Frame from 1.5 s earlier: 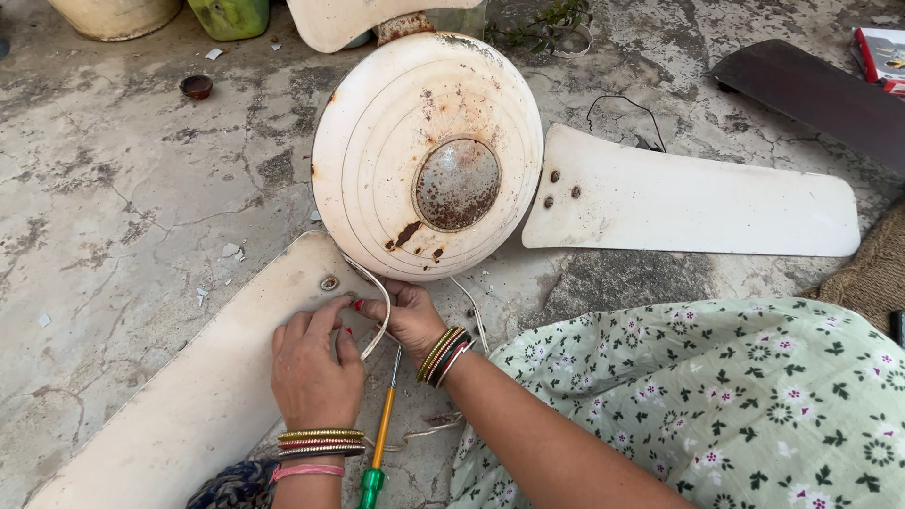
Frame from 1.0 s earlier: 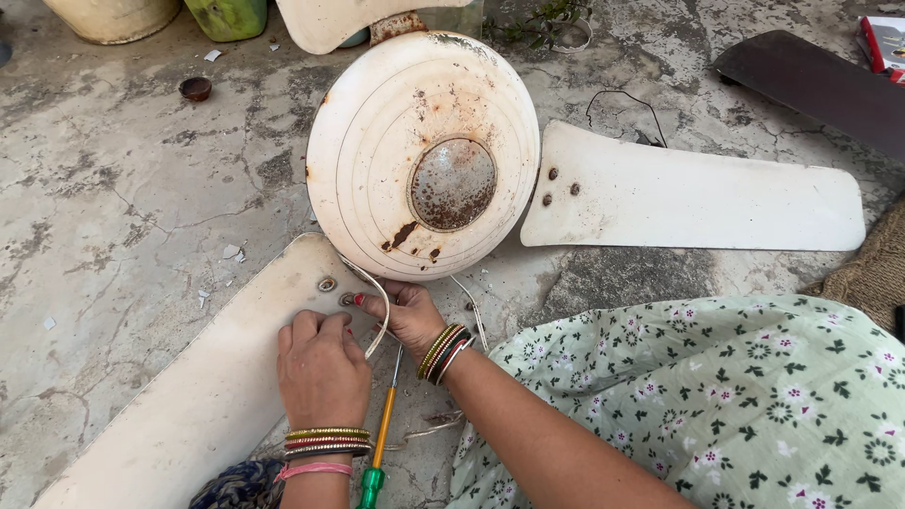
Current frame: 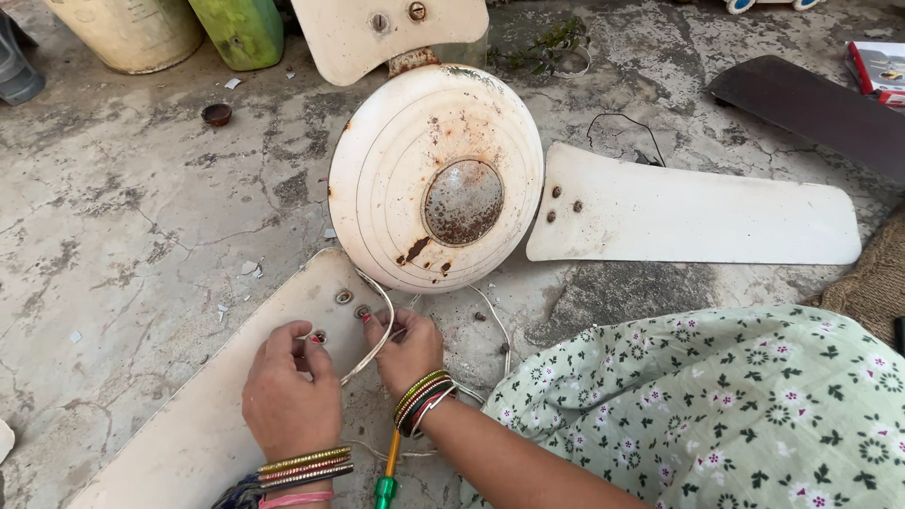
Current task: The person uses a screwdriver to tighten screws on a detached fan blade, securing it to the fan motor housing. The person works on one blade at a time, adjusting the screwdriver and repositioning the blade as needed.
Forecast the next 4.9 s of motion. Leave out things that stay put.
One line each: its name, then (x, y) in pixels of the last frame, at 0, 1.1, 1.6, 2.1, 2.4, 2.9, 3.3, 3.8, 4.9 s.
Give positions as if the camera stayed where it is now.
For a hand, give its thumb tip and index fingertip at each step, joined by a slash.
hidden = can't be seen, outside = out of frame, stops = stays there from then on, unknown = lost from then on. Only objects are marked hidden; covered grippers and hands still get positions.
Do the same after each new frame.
green and yellow screwdriver: (392, 461) (392, 461) (392, 461) (392, 461) (392, 461) (392, 461) (390, 493) (304, 441) (393, 420)
cream fan blade with patterned tip: (191, 431) (224, 411) (237, 413) (261, 401) (229, 392) (208, 438) (200, 458) (200, 458) (198, 422)
left hand: (313, 346)/(306, 333) (298, 245)/(273, 280) (310, 288)/(261, 303) (268, 342)/(252, 325) (248, 332)/(240, 312) (195, 397)/(172, 392) (401, 507)/(368, 503) (304, 478)/(285, 456) (395, 440)/(417, 444)
right hand: (365, 322)/(376, 331) (395, 301)/(387, 311) (390, 309)/(384, 312) (394, 308)/(386, 313) (400, 304)/(380, 312) (401, 306)/(377, 325) (397, 320)/(385, 342) (393, 330)/(374, 324) (394, 315)/(394, 297)

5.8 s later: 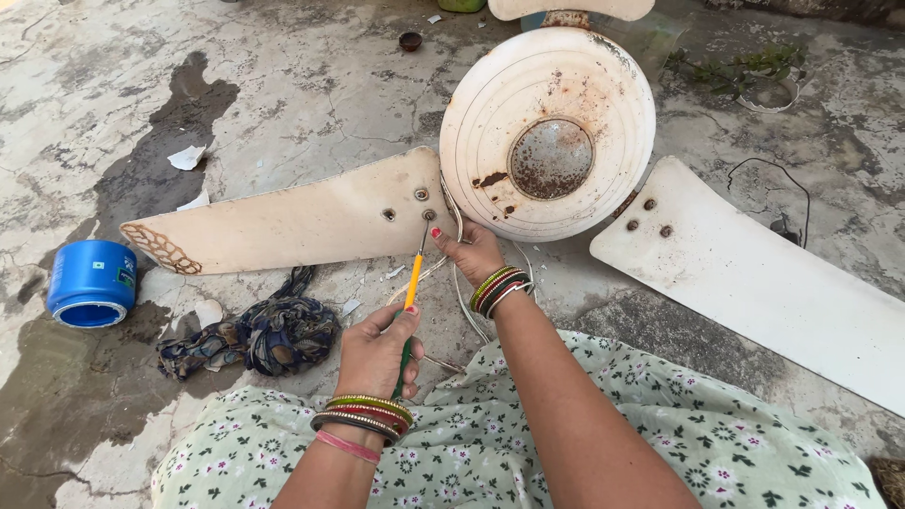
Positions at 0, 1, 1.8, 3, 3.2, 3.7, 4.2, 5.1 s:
green and yellow screwdriver: (409, 304) (405, 299) (409, 299) (408, 298) (412, 294) (415, 285) (416, 286) (401, 297)
left hand: (417, 313)/(418, 309) (415, 306)/(402, 313) (420, 304)/(410, 315) (421, 303)/(410, 313) (424, 300)/(415, 312) (429, 288)/(434, 307) (428, 285)/(435, 306) (415, 301)/(420, 317)
right hand: (434, 234)/(437, 225) (426, 237)/(435, 219) (427, 238)/(434, 222) (426, 236)/(432, 221) (427, 236)/(432, 222) (425, 234)/(431, 219) (422, 227)/(430, 212) (416, 276)/(394, 291)

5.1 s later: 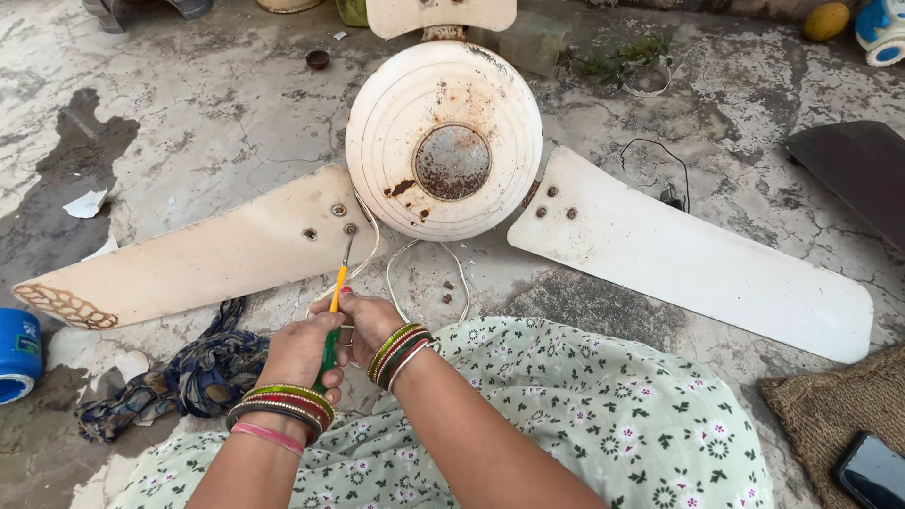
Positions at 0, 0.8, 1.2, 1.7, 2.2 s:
green and yellow screwdriver: (335, 308) (350, 294) (359, 288) (332, 284) (340, 284)
left hand: (339, 311)/(347, 326) (352, 301)/(360, 323) (352, 292)/(359, 311) (337, 300)/(344, 333) (341, 303)/(343, 332)
right hand: (344, 286)/(324, 304) (347, 261)/(341, 281) (349, 261)/(339, 277) (342, 267)/(305, 286) (345, 276)/(324, 299)

